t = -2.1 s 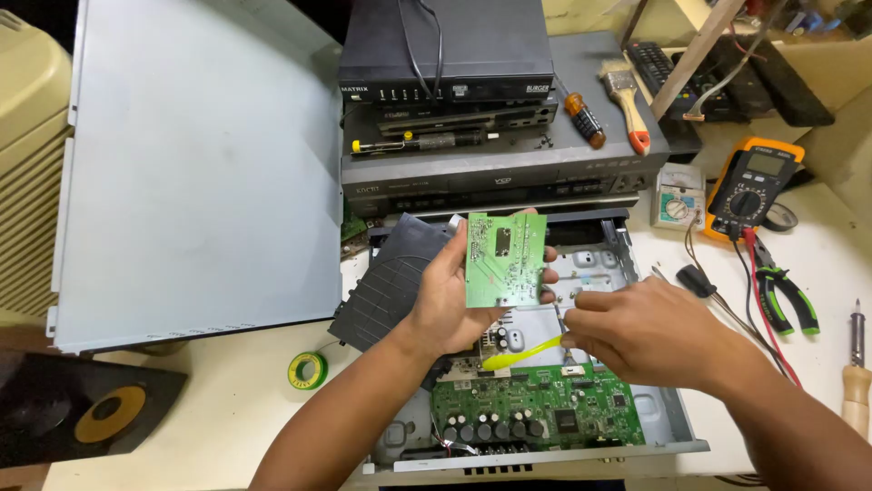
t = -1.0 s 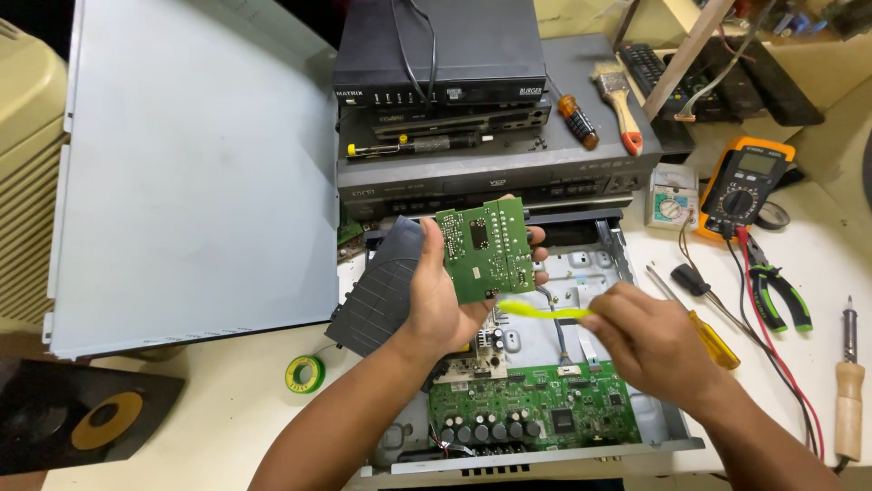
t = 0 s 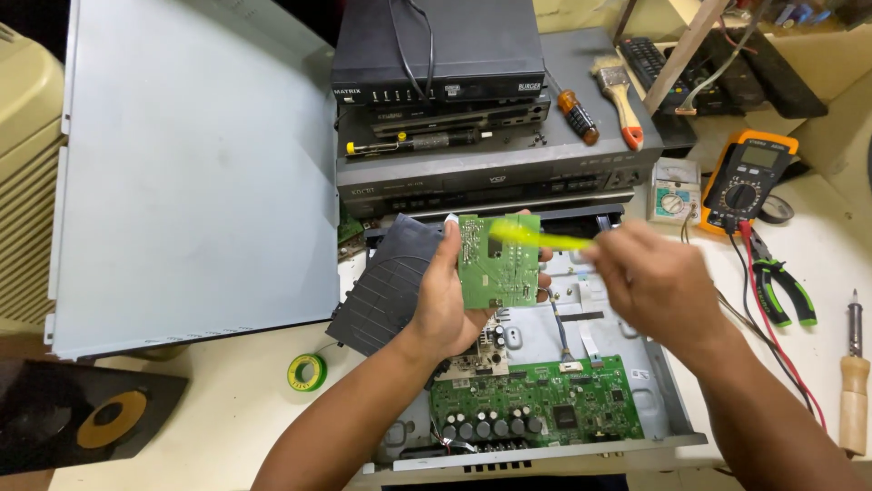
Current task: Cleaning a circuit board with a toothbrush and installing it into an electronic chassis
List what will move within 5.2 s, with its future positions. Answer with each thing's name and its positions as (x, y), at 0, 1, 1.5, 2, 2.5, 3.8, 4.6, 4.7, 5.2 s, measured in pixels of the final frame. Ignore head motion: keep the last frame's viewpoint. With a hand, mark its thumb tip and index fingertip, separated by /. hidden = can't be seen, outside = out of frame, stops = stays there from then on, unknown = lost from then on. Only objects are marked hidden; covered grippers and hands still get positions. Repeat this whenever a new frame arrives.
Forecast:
small green and tan circuit board: (499, 261) (488, 253) (488, 256) (501, 260) (503, 257) (495, 274) (486, 245) (485, 248) (495, 254)
yellow-green toothbrush: (561, 241) (568, 319) (606, 188) (539, 256) (530, 311) (514, 281) (549, 287) (601, 201) (563, 224)
left hand: (452, 222)/(531, 222) (439, 214)/(521, 211) (439, 217)/(519, 215) (458, 222)/(528, 210) (464, 224)/(527, 204) (465, 245)/(530, 232) (430, 220)/(507, 188) (432, 221)/(509, 192) (443, 222)/(519, 199)
right hand: (587, 253)/(603, 262) (598, 317)/(614, 320) (633, 202)/(649, 217) (570, 263)/(589, 282) (561, 311)/(589, 313) (509, 285)/(519, 274) (576, 291)/(599, 291) (632, 217)/(650, 227) (592, 238)/(612, 252)

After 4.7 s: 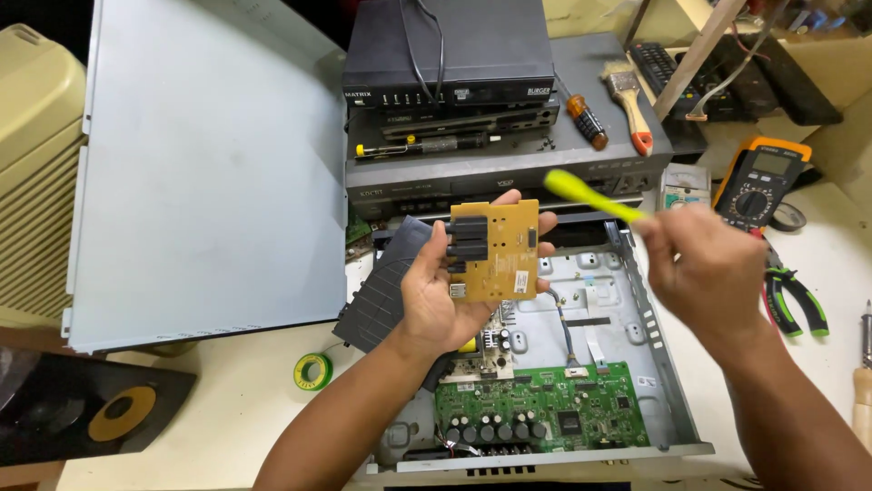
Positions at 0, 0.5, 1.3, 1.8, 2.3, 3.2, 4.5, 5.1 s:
small green and tan circuit board: (493, 251) (503, 258) (501, 254) (496, 252) (478, 243) (474, 243) (458, 233) (471, 238)
yellow-green toothbrush: (610, 206) (572, 229) (537, 269) (536, 276) (510, 267) (538, 249) (538, 259) (505, 288)
left hand: (441, 224)/(518, 195) (452, 225)/(527, 203) (442, 226)/(526, 202) (423, 218)/(515, 191) (400, 228)/(493, 184) (424, 250)/(487, 180) (400, 209)/(481, 165) (389, 225)/(507, 173)
right hand: (641, 222)/(659, 232) (601, 242)/(621, 257) (570, 273)/(586, 280) (570, 283)/(583, 283) (543, 315)/(525, 295) (594, 262)/(581, 248) (595, 261)/(582, 255) (556, 281)/(553, 270)

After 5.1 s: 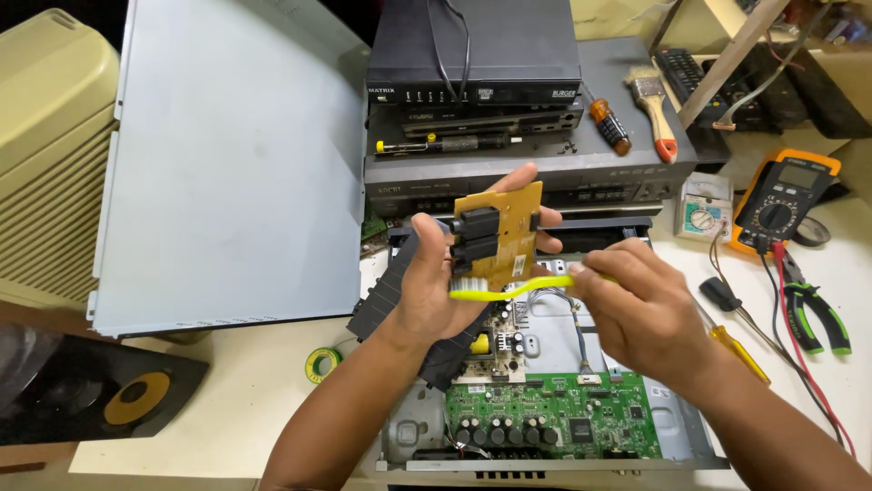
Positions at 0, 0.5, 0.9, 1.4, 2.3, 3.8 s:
small green and tan circuit board: (496, 236) (472, 227) (479, 226) (491, 239) (458, 238) (346, 357)
yellow-green toothbrush: (525, 288) (505, 302) (518, 276) (560, 243) (705, 323) (707, 347)
black disc drive: (391, 300) (391, 300) (391, 300) (391, 300) (391, 300) (428, 282)
left hand: (416, 219)/(534, 173) (389, 200)/(500, 155) (397, 203)/(508, 158) (432, 204)/(520, 168) (478, 264)/(477, 169) (344, 350)/(332, 300)
right hand: (578, 283)/(575, 273) (564, 300)/(561, 293) (575, 288)/(575, 276) (603, 267)/(601, 252) (712, 370)/(720, 334) (498, 269)/(488, 264)

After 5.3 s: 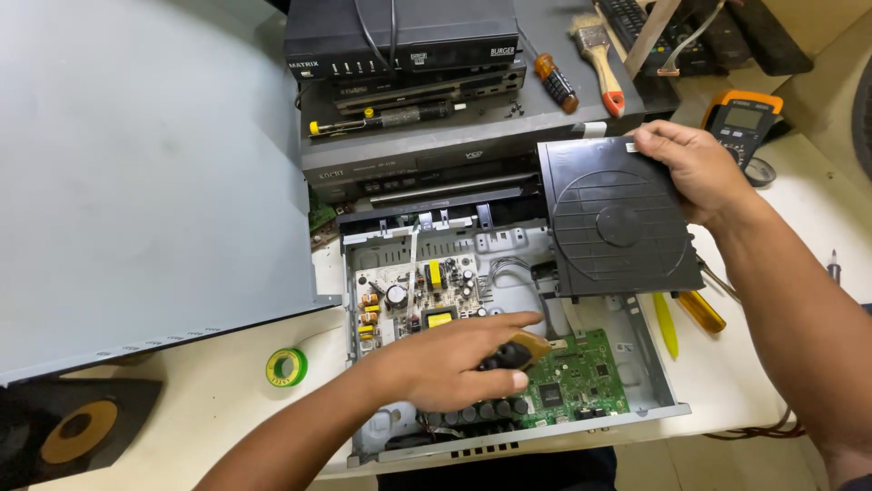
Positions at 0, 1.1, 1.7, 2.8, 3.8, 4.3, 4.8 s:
small green and tan circuit board: (520, 352) hidden hidden (528, 372) (467, 295) (581, 335) (563, 353)
black disc drive: (617, 217) (587, 259) (579, 258) (643, 237) (564, 203) (604, 178) (638, 258)
left hand: (521, 378)/(547, 342) (541, 399)/(534, 362) (530, 397)/(529, 361) (525, 390)/(530, 353) (444, 289)/(471, 230) (577, 333)/(583, 257) (570, 374)/(575, 345)
right hand: (635, 135)/(631, 143) (598, 182)/(589, 183) (591, 186)/(599, 170) (671, 209)/(682, 156) (677, 119)/(733, 161) (618, 244)/(652, 198) (681, 258)/(664, 234)

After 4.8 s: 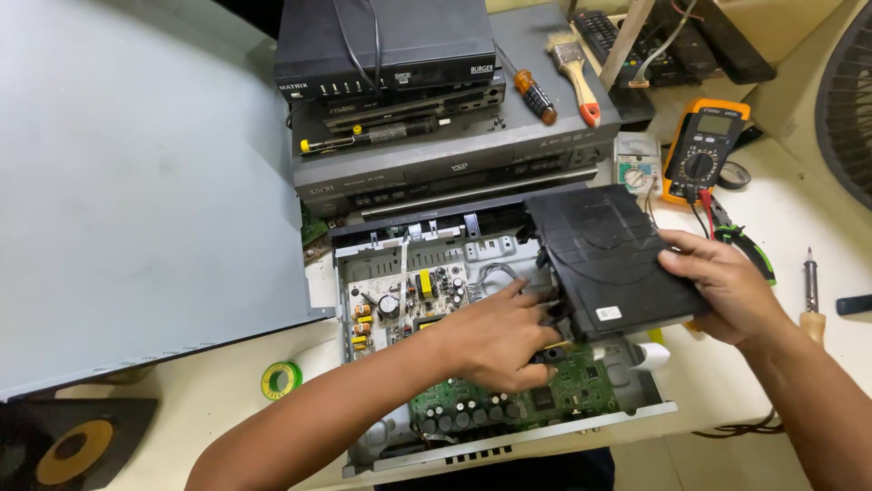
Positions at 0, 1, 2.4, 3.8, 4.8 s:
small green and tan circuit board: (550, 355) (481, 343) (497, 371) (485, 351) (443, 216)
black disc drive: (613, 259) (572, 284) (580, 296) (552, 298) (554, 301)
left hand: (556, 375)/(562, 347) (485, 338)/(506, 319) (497, 361)/(504, 308) (491, 339)/(501, 352) (443, 234)/(442, 202)
right hand: (662, 259)/(647, 236) (624, 284)/(614, 255) (629, 303)/(631, 268) (556, 359)/(572, 292) (506, 217)/(495, 172)

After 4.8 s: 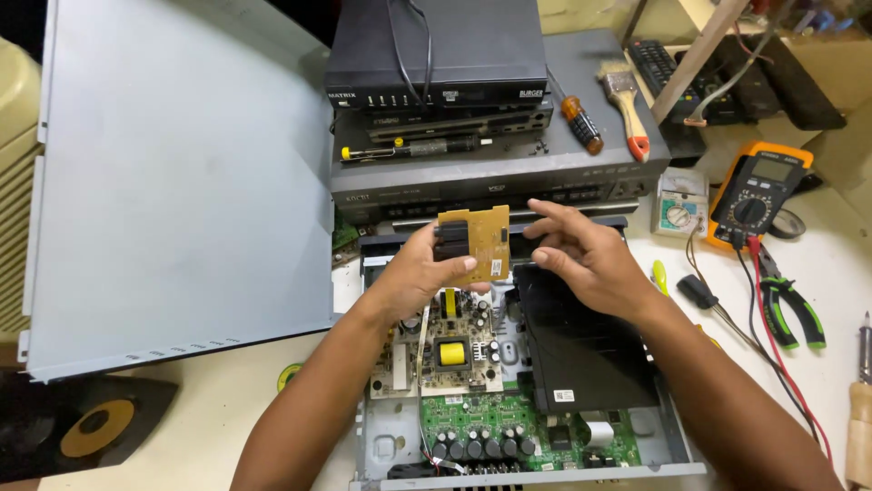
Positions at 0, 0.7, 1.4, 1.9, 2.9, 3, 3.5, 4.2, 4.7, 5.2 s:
left hand: (472, 264)/(474, 231) (463, 288)/(476, 231) (462, 288)/(477, 229) (465, 290)/(477, 234) (464, 280)/(470, 207) (463, 278)/(466, 203) (462, 268)/(454, 204) (454, 248)/(449, 204) (454, 258)/(450, 196) (454, 253)/(460, 209)
right hand: (539, 252)/(532, 205) (515, 261)/(501, 219) (518, 264)/(506, 228) (517, 264)/(504, 229) (514, 262)/(503, 233) (514, 260)/(501, 231) (523, 253)/(511, 248) (519, 265)/(514, 259) stops

